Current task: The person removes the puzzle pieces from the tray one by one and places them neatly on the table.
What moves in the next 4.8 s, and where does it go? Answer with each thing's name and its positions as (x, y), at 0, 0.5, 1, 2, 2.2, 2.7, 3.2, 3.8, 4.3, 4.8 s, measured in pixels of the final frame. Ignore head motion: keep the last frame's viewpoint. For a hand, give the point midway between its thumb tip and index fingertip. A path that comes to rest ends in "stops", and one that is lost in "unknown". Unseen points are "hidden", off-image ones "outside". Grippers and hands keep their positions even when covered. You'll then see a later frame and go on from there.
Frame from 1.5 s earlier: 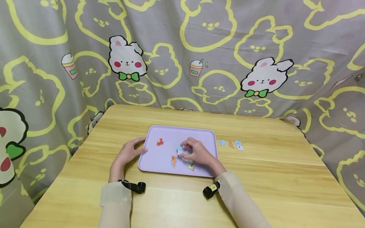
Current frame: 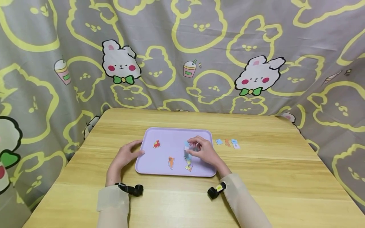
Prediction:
light blue and white puzzle piece: (187, 146) (195, 144) (204, 143) (219, 142) (221, 142) (228, 142) (233, 143) (239, 143) (242, 143) (244, 144)
right hand: (187, 148) (195, 146) (204, 145) (220, 144) (222, 144) (230, 144) (235, 144) (240, 145) (244, 145) (246, 146)

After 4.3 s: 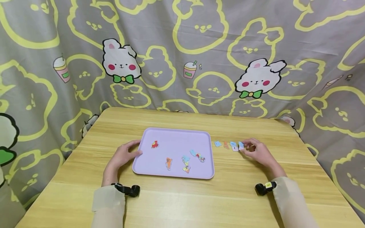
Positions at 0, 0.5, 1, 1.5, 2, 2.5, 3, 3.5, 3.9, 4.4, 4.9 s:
right hand: (243, 148) (245, 149) (244, 149) (243, 149) (234, 148) (216, 151) (203, 158) (199, 160) (200, 160) (196, 158) (198, 157)

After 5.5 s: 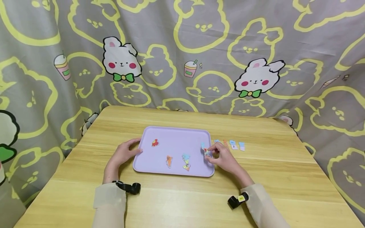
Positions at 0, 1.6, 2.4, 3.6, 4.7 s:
long blue, red and gray puzzle piece: (205, 151) (220, 156) stops
right hand: (207, 156) (222, 161) (214, 157) (186, 164) (183, 162)

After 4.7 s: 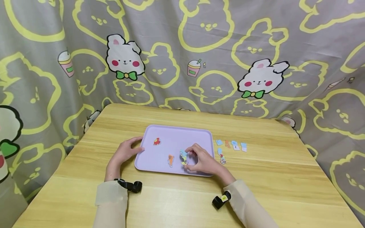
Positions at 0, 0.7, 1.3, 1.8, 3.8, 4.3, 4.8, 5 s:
long blue and yellow puzzle piece: (184, 159) (195, 156) (213, 155) (223, 155) (231, 157) stops
right hand: (185, 161) (197, 159) (214, 156) (225, 157) (229, 159) (211, 156) (191, 157) (183, 158)

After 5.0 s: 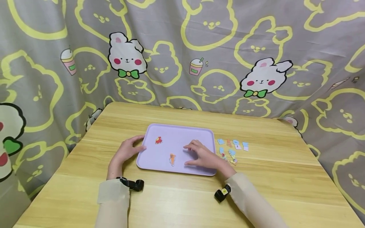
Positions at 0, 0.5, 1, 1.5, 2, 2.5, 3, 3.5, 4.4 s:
tapered orange puzzle piece: (172, 159) (172, 159) (172, 159) (168, 157) (173, 155) (183, 154) (193, 153) (207, 153) (231, 156)
right hand: (184, 157) (172, 161) (171, 162) (167, 160) (171, 157) (182, 155) (192, 154) (206, 154) (231, 157)

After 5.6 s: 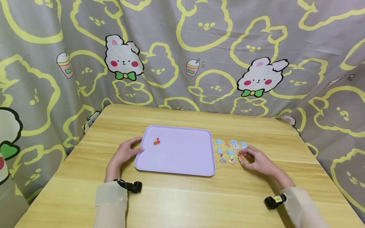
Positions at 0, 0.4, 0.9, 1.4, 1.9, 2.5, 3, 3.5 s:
right hand: (241, 160) (241, 160) (238, 158) (217, 152) (189, 149) (168, 147) (159, 143) (156, 143)

